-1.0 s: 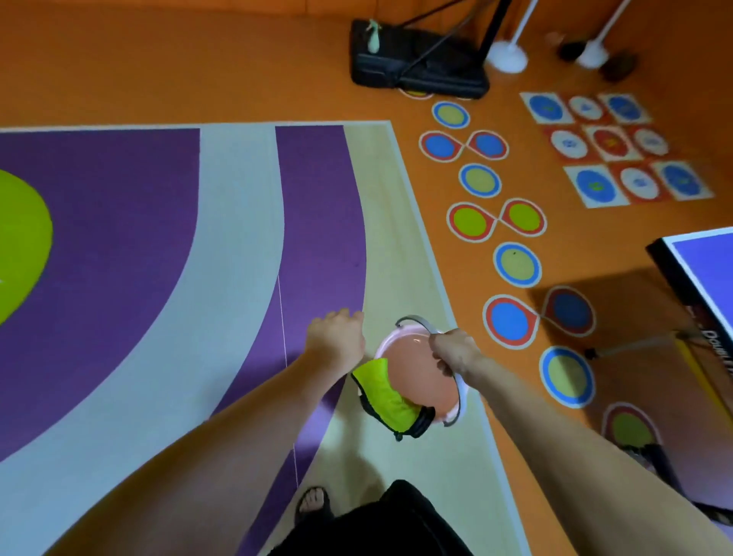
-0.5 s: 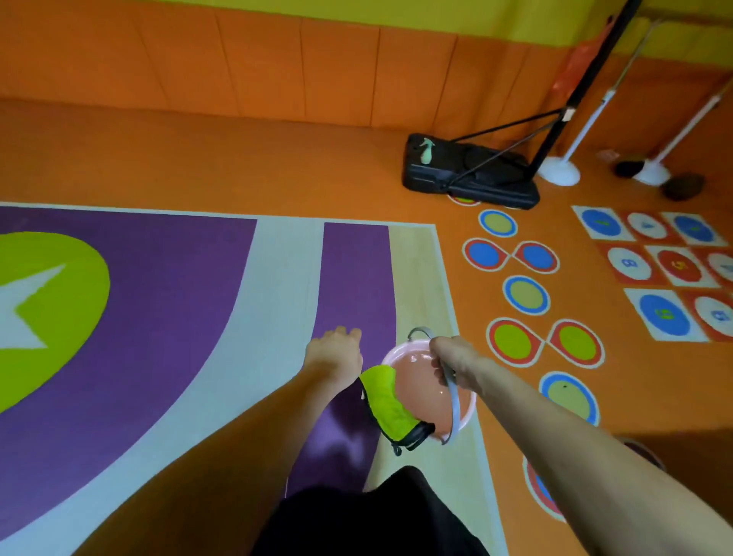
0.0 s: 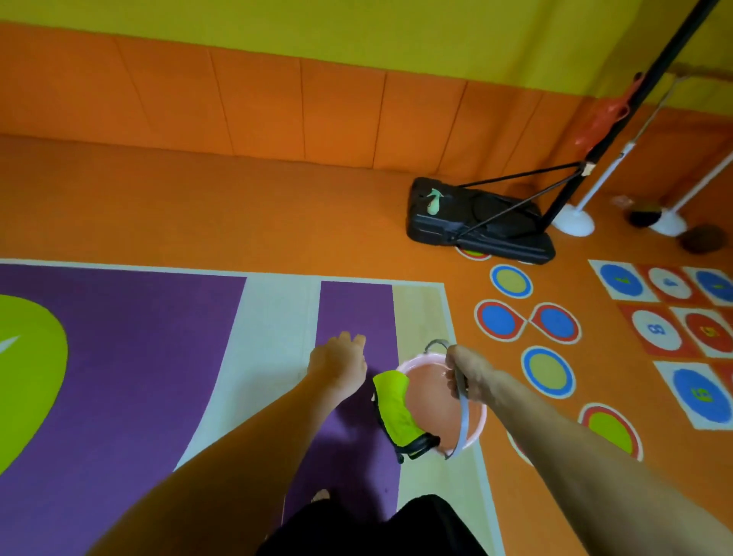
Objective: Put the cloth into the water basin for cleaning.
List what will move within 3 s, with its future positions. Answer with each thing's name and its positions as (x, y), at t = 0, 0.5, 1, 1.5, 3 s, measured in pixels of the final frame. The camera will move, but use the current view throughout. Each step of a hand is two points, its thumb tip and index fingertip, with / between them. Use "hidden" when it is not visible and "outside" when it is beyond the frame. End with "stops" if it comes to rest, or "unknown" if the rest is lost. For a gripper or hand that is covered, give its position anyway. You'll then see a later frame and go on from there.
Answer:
pink plastic bucket with handle: (438, 405) (415, 260) (404, 184) (393, 153) (384, 198)
yellow-green cloth with black trim: (397, 413) (386, 264) (384, 189) (377, 156) (374, 200)
left hand: (360, 355)/(358, 343) (372, 227)/(370, 222) (365, 167)/(363, 165) (369, 136)/(368, 135) (370, 195)/(368, 195)
right hand: (453, 369)/(451, 369) (421, 232)/(421, 235) (406, 166)/(407, 168) (396, 138)/(399, 145) (387, 195)/(385, 194)

